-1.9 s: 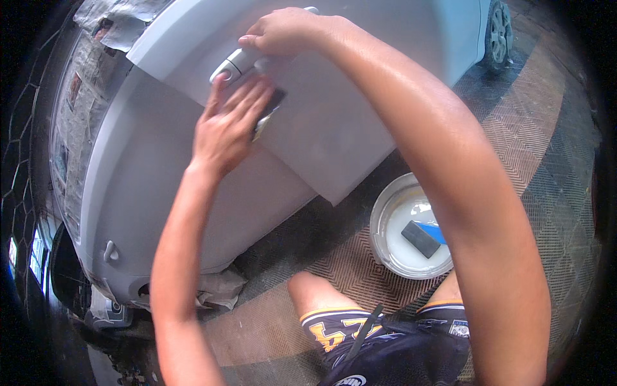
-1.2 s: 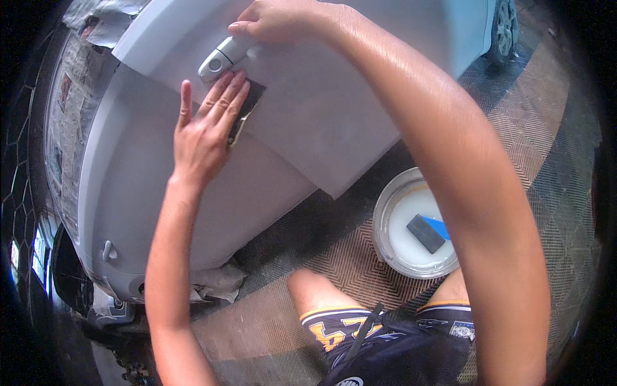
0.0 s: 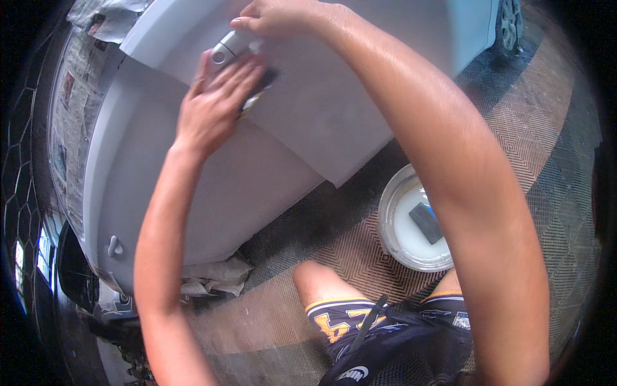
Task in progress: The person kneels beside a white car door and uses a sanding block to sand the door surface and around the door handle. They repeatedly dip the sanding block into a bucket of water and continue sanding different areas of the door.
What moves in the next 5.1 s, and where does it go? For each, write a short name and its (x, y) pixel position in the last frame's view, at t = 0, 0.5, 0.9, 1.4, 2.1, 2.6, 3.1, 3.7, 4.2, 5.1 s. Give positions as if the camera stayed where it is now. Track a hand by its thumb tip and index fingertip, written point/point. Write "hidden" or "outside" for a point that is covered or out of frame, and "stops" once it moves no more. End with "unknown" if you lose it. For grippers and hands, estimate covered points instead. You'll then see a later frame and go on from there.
dark sandpaper sanding pad: (256, 87) (284, 91) (422, 233) (372, 152) (256, 89) (282, 81) (420, 218) (347, 147) (278, 69) (259, 89)
white car front door: (335, 82) (329, 85) (341, 88) (315, 82) (323, 84) (338, 80) (327, 97) (324, 75) (332, 73) (340, 78)
left hand: (237, 93)/(261, 65) (266, 101)/(277, 71) (424, 241)/(429, 238) (349, 175)/(370, 152) (233, 108)/(258, 80) (256, 102)/(278, 68) (417, 217)/(420, 215) (336, 160)/(361, 138) (255, 86)/(277, 59) (248, 107)/(269, 77)
right hand: (237, 22)/(245, 24) (226, 32)/(233, 30) (236, 28)/(248, 34) (217, 42)/(225, 37) (228, 33)/(242, 38) (240, 23)/(249, 26) (231, 21)/(258, 24) (224, 39)/(228, 36) (237, 27)/(245, 25) (241, 29)/(244, 27)

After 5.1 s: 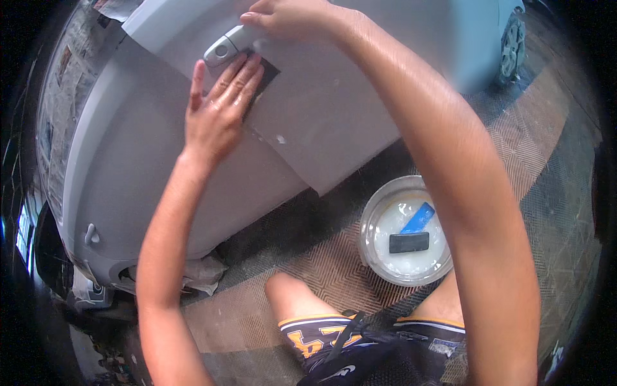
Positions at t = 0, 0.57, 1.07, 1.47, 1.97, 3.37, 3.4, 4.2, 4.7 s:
dark sandpaper sanding pad: (259, 82) (402, 223) (396, 222) (393, 244) (409, 249) (405, 237) (405, 230) (184, 56) (215, 16)
white car front door: (342, 82) (341, 70) (357, 66) (357, 66) (357, 66) (338, 81) (348, 76) (339, 78) (340, 79)
left hand: (245, 99)/(271, 70) (394, 231)/(395, 220) (390, 231)/(391, 218) (384, 245)/(390, 234) (417, 241)/(414, 239) (404, 237)/(400, 229) (404, 231)/(398, 221) (209, 40)/(192, 31) (227, 13)/(212, 3)
right hand: (251, 17)/(254, 17) (272, 63)/(277, 23) outside/(191, 329) (338, 256)/(333, 234) (473, 161)/(471, 154) (253, 57)/(262, 27) (266, 56)/(275, 25) (260, 61)/(266, 27) (256, 58)/(266, 28)

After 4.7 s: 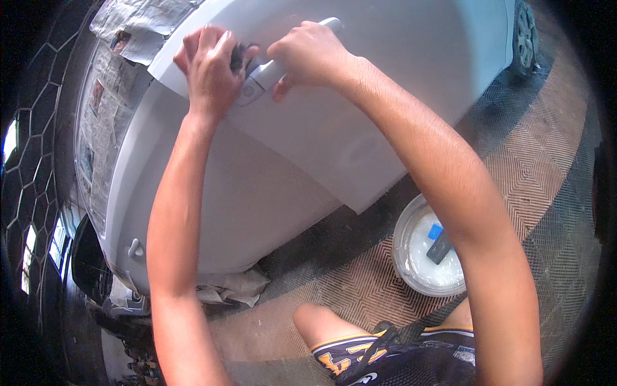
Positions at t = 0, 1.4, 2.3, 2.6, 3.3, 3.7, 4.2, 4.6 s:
dark sandpaper sanding pad: (240, 58) (215, 99) (232, 115) (225, 99) (236, 121) (249, 66) (258, 142) (271, 151)
left hand: (251, 54)/(235, 46) (230, 89)/(211, 92) (231, 97)/(221, 108) (235, 86)/(221, 90) (240, 103)/(232, 111) (249, 65)/(249, 60) (263, 123)/(250, 136) (267, 131)/(266, 136)

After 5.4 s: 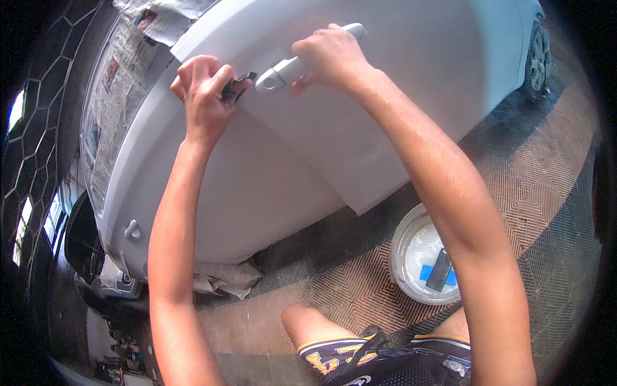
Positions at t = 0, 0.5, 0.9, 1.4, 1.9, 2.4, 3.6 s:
dark sandpaper sanding pad: (236, 88) (268, 59) (219, 90) (218, 99) (209, 87) (216, 100) (273, 154)
white car front door: (384, 109) (380, 114) (384, 113) (379, 113) (379, 112) (377, 112) (365, 131)
left hand: (249, 74)/(237, 69) (273, 57)/(268, 47) (230, 75)/(212, 82) (236, 91)/(220, 100) (226, 80)/(207, 92) (228, 94)/(211, 103) (267, 142)/(270, 134)

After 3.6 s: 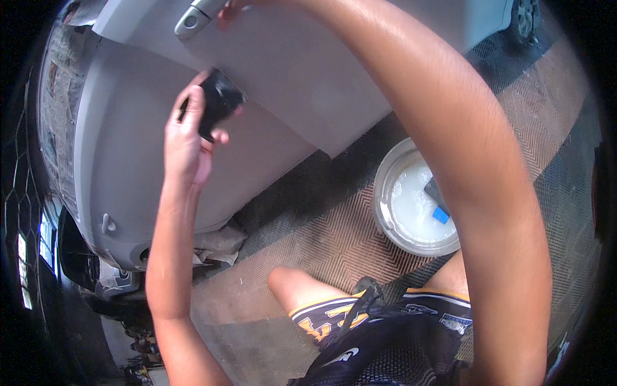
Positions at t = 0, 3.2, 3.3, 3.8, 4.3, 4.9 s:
dark sandpaper sanding pad: (215, 101) (392, 166) (377, 156) (297, 145) (322, 124) (304, 157)
white car front door: (328, 58) outside outside (408, 26) (362, 62) (348, 63)
left hand: (203, 88)/(211, 79) (400, 164)/(404, 164) (366, 146)/(369, 142) (293, 126)/(285, 153) (322, 124)/(316, 144) (310, 120)/(289, 141)
right hand: (232, 21)/outside (186, 7)/outside (180, 13)/outside (152, 24)/(199, 4) outside outside

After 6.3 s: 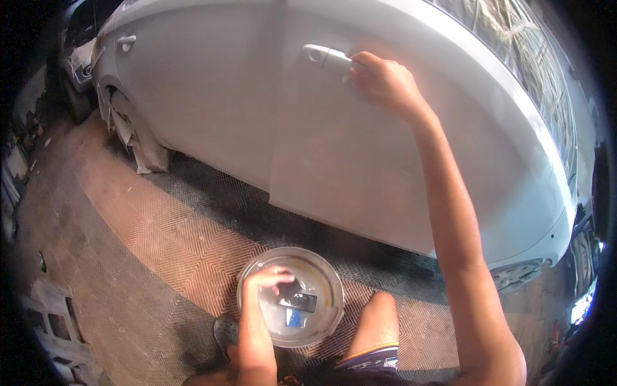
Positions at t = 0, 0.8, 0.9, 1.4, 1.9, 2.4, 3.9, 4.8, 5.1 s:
dark sandpaper sanding pad: (288, 286) (274, 107) (282, 90) (315, 162) (299, 254) (311, 184) (345, 61) (280, 65) (294, 50)
white car front door: (395, 154) (440, 156) (447, 155) (447, 155) (447, 155) (437, 166) (375, 179) (375, 194) (386, 182)
left hand: (292, 275)/(291, 271) (289, 120)/(281, 101) (298, 76)/(280, 55) (305, 149)/(308, 159) (295, 245)/(291, 248) (325, 172)/(314, 163) (341, 61)/(346, 46) (296, 60)/(274, 57) (308, 52)/(296, 37)
right hand: (350, 70)/(352, 64) (408, 107)/(407, 90) (403, 104)/(403, 86) (409, 109)/(405, 89) (374, 97)/(376, 68) (319, 76)/(340, 71) (321, 103)/(356, 98) (323, 112)/(357, 105) (323, 107)/(358, 99)

